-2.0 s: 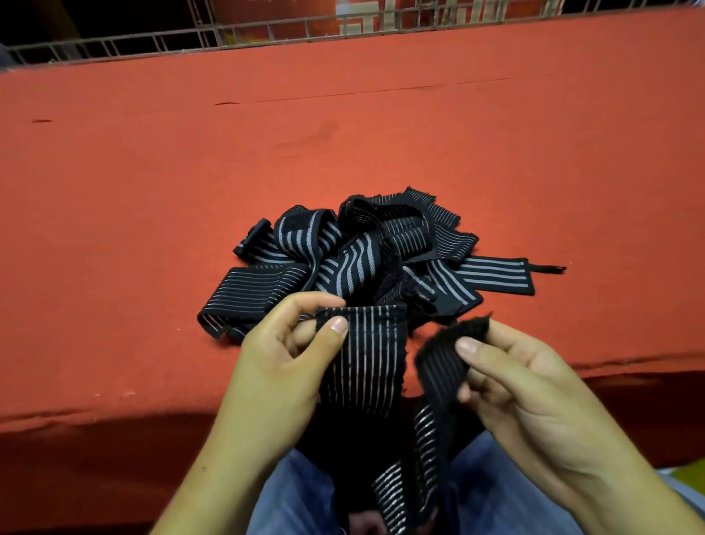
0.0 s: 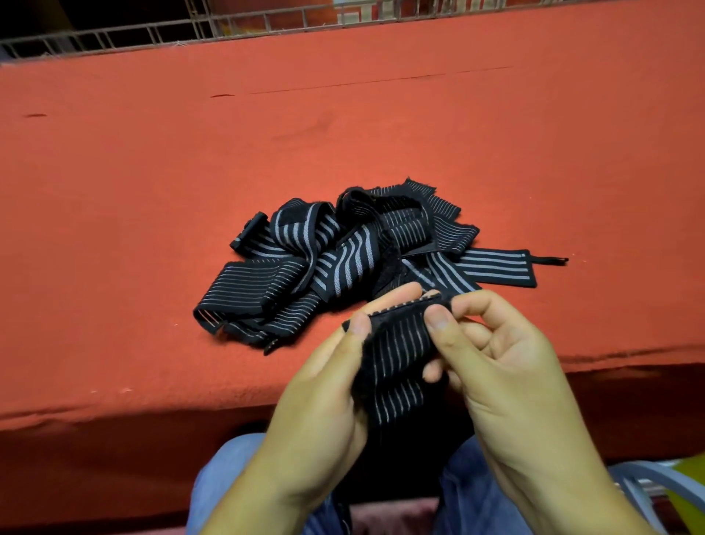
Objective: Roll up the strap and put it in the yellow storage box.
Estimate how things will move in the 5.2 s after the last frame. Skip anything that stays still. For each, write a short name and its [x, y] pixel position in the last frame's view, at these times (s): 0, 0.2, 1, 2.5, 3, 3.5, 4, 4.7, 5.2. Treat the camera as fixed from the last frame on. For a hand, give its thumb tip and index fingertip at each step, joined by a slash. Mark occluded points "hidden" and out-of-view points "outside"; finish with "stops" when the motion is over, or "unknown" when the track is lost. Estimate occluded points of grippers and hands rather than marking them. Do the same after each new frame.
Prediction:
black strap with thin white stripes: [397, 353] [398, 355] [395, 359] [408, 364] [404, 375] [406, 358] [406, 367] [404, 366] [405, 374]
right hand: [437, 320]/[444, 321] [434, 317]/[443, 321] [426, 330]/[418, 324] [424, 359]/[406, 334] [426, 336]/[404, 326] [421, 350]/[414, 324] [425, 360]/[409, 335] [409, 344]/[405, 309] [409, 343]/[403, 341]

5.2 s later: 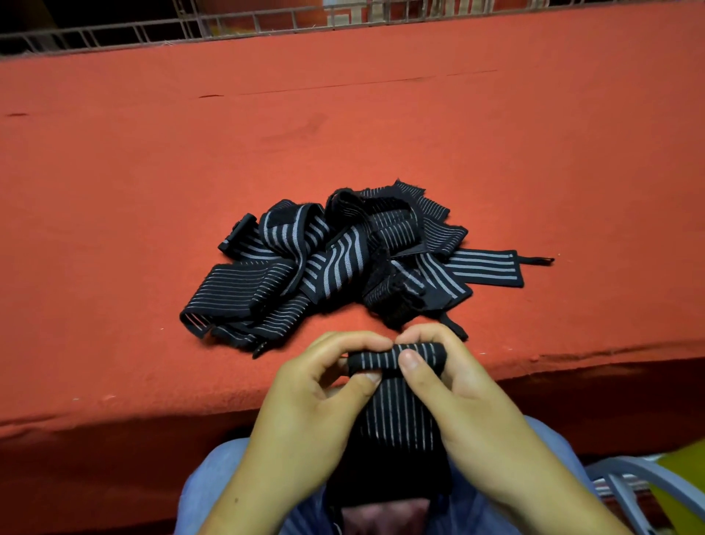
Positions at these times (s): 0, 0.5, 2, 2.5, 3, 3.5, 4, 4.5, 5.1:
black strap with thin white stripes: [394, 375] [393, 364] [385, 383] [386, 389] [382, 391] [379, 383] [389, 394] [389, 400] [388, 409]
left hand: [374, 378]/[392, 349] [374, 361]/[380, 329] [364, 386]/[367, 347] [365, 383]/[371, 362] [374, 389]/[361, 345] [365, 385]/[357, 329] [376, 397]/[376, 361] [371, 392]/[379, 365] [373, 399]/[376, 366]
right hand: [398, 344]/[392, 343] [402, 353]/[397, 327] [399, 360]/[377, 356] [399, 381]/[382, 363] [393, 392]/[384, 365] [393, 379]/[385, 352] [398, 380]/[389, 355] [402, 388]/[385, 381] [396, 383]/[382, 377]

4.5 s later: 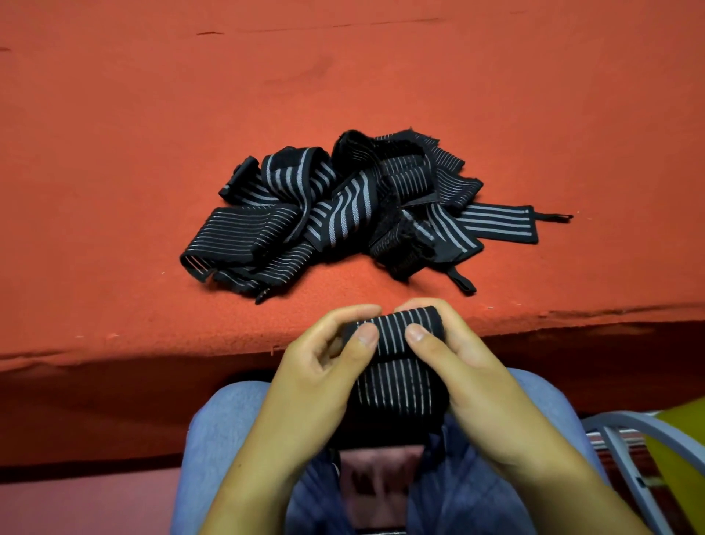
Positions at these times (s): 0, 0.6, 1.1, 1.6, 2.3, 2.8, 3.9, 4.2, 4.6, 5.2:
black strap with thin white stripes: [393, 345] [392, 354] [393, 351] [395, 356] [404, 353] [409, 347] [392, 345] [398, 336] [476, 305] outside
left hand: [376, 335]/[384, 311] [378, 343]/[381, 312] [385, 341]/[382, 297] [377, 323]/[392, 318] [390, 356]/[379, 310] [403, 380]/[400, 364] [388, 352]/[378, 326] [387, 332]/[385, 314] [457, 310]/[440, 263] outside
right hand: [408, 334]/[390, 327] [401, 330]/[387, 324] [401, 318]/[385, 316] [407, 331]/[398, 323] [417, 336]/[403, 325] [418, 341]/[392, 326] [396, 342]/[378, 329] [396, 342]/[383, 331] [443, 344]/[466, 312] outside

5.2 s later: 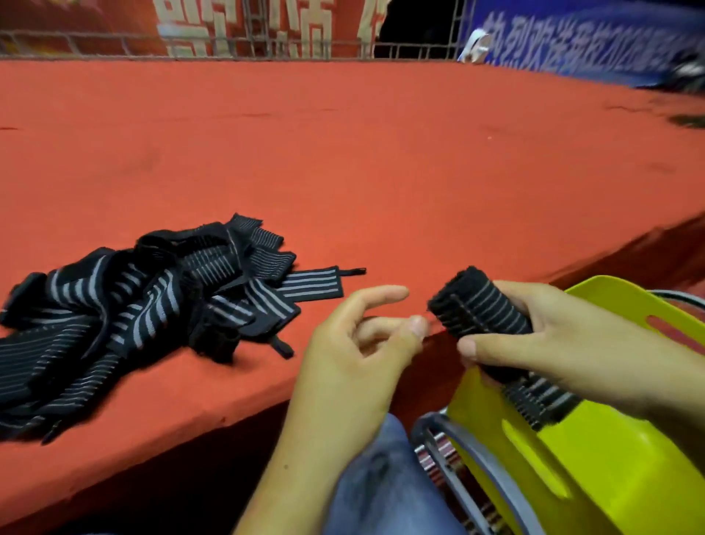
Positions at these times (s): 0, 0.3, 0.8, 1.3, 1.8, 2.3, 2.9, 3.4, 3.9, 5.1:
black strap with thin white stripes: [485, 314] [593, 344] [503, 397] [496, 405] [500, 395] [525, 388] hidden hidden hidden hidden
black pinstriped strap with velcro patches: [207, 320] [207, 320] [207, 320] [207, 320] [207, 320] [207, 320] [233, 321] [241, 334] [250, 354] [234, 298]
left hand: [420, 328]/[411, 299] [497, 378]/[506, 350] [501, 393]/[518, 370] [498, 394]/[518, 370] [498, 394]/[520, 368] [444, 382]/[454, 345] [225, 358]/[215, 322] [200, 357]/[192, 332] [221, 367]/[221, 327] [182, 340]/[144, 303]
right hand: [462, 354]/[464, 344] [557, 362]/[562, 370] [488, 418]/[518, 402] [489, 424]/[508, 399] [487, 419]/[509, 393] [541, 296]/[574, 318] [209, 348]/[210, 323] [259, 363]/[233, 352] [267, 361]/[242, 371] [200, 243]/[214, 227]

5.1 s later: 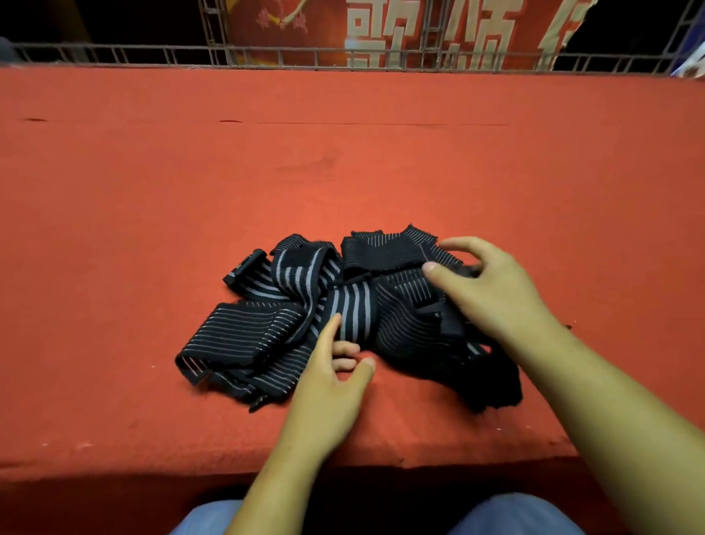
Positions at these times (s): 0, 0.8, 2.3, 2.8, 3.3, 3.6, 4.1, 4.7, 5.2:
black pinstriped strap with velcro patches: [424, 325] [420, 240] [519, 231] [505, 307] [488, 404] [425, 428] [423, 442] [475, 481] [409, 445]
left hand: [373, 357]/[344, 308] [359, 361]/[336, 315] [380, 314]/[383, 278] unknown
right hand: [422, 264]/[432, 248] [457, 229]/[443, 227] [572, 202]/[529, 202] unknown

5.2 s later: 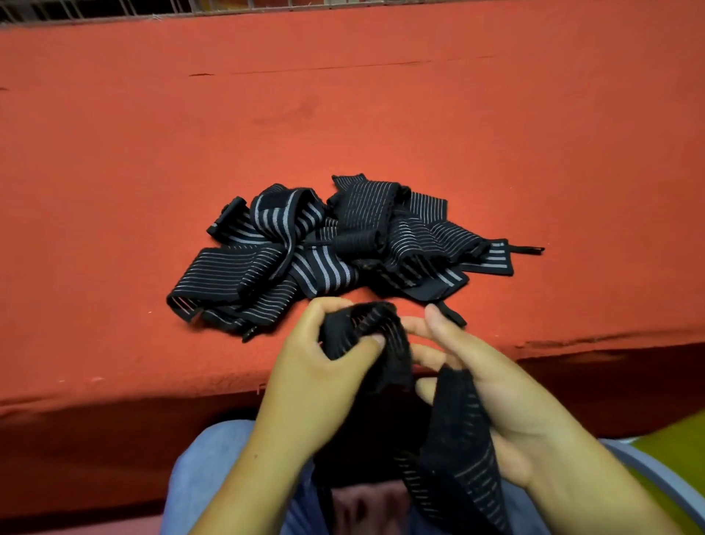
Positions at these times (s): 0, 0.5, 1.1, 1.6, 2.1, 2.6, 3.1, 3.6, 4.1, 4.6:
black pinstriped strap with velcro patches: [380, 347] [404, 321] [418, 326] [394, 308] [305, 356] [385, 423] [383, 414] [395, 399] [420, 369] [455, 362]
left hand: [376, 340]/[366, 315] [346, 381]/[356, 369] [281, 389]/[282, 374] [201, 303]/[200, 273] [276, 313]/[289, 292] [417, 388]/[401, 363] [326, 340]/[319, 341] [367, 400]/[371, 406] [402, 407]/[405, 409] [422, 457]/[420, 454]
right hand: [418, 322]/[380, 335] [486, 294]/[462, 291] [553, 274]/[541, 273] [545, 297]/[542, 308] [514, 278]/[517, 329] [454, 276]/[440, 355] [393, 363]/[387, 368] [424, 364]/[423, 355] [444, 308]/[444, 297] [486, 273]/[496, 259]

